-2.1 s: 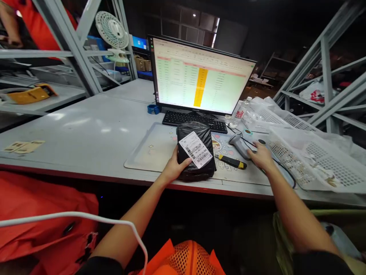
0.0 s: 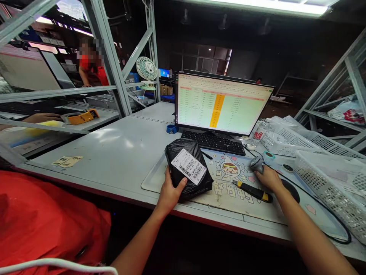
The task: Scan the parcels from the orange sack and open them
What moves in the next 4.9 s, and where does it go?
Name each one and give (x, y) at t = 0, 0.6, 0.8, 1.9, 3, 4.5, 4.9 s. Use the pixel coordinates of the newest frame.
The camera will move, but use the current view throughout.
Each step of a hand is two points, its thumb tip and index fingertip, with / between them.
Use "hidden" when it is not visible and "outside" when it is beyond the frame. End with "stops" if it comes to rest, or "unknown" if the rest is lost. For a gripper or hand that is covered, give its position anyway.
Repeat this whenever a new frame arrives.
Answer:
grey barcode scanner: (257, 164) (264, 172) stops
black plastic parcel wrap: (189, 169) (187, 170) (187, 168) (200, 176) (201, 177) (209, 208) (208, 228)
light blue box: hidden hidden hidden hidden hidden (190, 211) outside
left hand: (184, 177)/(171, 164) (184, 176)/(171, 163) (184, 176)/(171, 163) (190, 187)/(182, 166) (188, 181)/(182, 167) (165, 254)/(177, 247) outside/(183, 219)
right hand: (255, 169)/(257, 165) (229, 153)/(234, 146) (225, 153)/(231, 149) unknown

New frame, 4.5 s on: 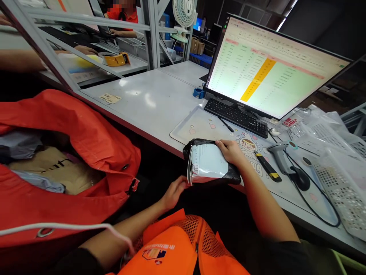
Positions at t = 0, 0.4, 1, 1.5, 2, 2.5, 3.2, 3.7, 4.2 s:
grey barcode scanner: (280, 157) (280, 157) (280, 157) (280, 157) (278, 150) (277, 160) (285, 149) stops
black plastic parcel wrap: (220, 167) (217, 179) (278, 223) outside hidden hidden hidden hidden hidden
light blue box: (208, 162) (207, 205) (227, 162) (229, 141) (237, 130) (236, 132) (204, 124) stops
left hand: (186, 181)/(193, 182) (207, 212)/(203, 164) (206, 157)/(211, 152) (218, 141)/(214, 133) (232, 141)/(219, 131) (232, 139)/(219, 133) (200, 138)/(190, 124) stops
right hand: (215, 141)/(219, 150) (216, 185)/(219, 180) unknown

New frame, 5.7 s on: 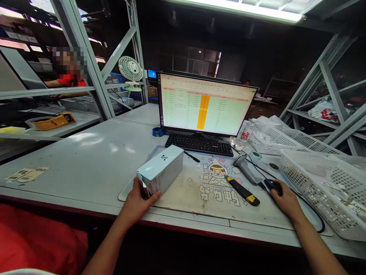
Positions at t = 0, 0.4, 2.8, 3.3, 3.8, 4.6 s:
black computer mouse: (274, 187) (274, 187) hidden hidden hidden (277, 194)
tan padded envelope: hidden hidden outside hidden hidden (184, 211)
left hand: (159, 188)/(146, 175) (160, 190)/(145, 177) outside unknown

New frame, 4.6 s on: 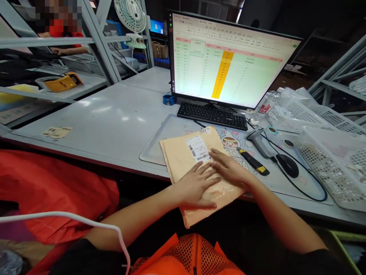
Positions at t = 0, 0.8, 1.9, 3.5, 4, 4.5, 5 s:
grey barcode scanner: (259, 143) (251, 140) (261, 145) stops
black and yellow utility knife: (253, 161) (253, 161) (253, 161) (251, 157) (254, 158) (209, 146) (247, 155)
tan padded envelope: (200, 173) (201, 170) hidden (140, 120) (196, 166) (202, 187) (203, 183)
left hand: (218, 209)/(221, 180) (231, 201)/(231, 178) unknown
right hand: (215, 161)/(209, 152) (254, 153)/(255, 149) (229, 129)/(234, 123) (244, 155)/(247, 147) (255, 158)/(252, 151) (212, 147)/(209, 142) (236, 163)/(241, 151)

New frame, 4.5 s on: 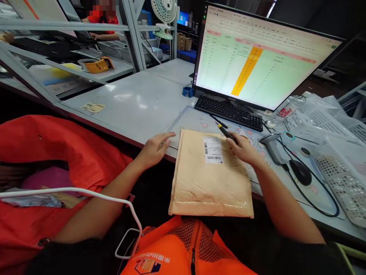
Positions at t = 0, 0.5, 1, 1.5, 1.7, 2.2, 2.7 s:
black and yellow utility knife: (228, 134) (265, 144) (277, 205) (272, 217) (311, 192) (287, 187) (257, 182)
tan padded envelope: (212, 174) (216, 168) (225, 215) (225, 217) (203, 200) (193, 212) (204, 236)
left hand: (171, 141)/(177, 135) (208, 136)/(203, 136) (215, 180)/(216, 178) (210, 195)/(213, 185) (181, 176)/(186, 172) (181, 182)/(183, 184) (199, 229)/(205, 218)
right hand: (227, 139)/(224, 134) (249, 155)/(256, 146) (264, 208)/(261, 190) (266, 222)/(259, 194) (297, 196)/(302, 185) (233, 173)/(231, 169) (200, 217)/(202, 230)

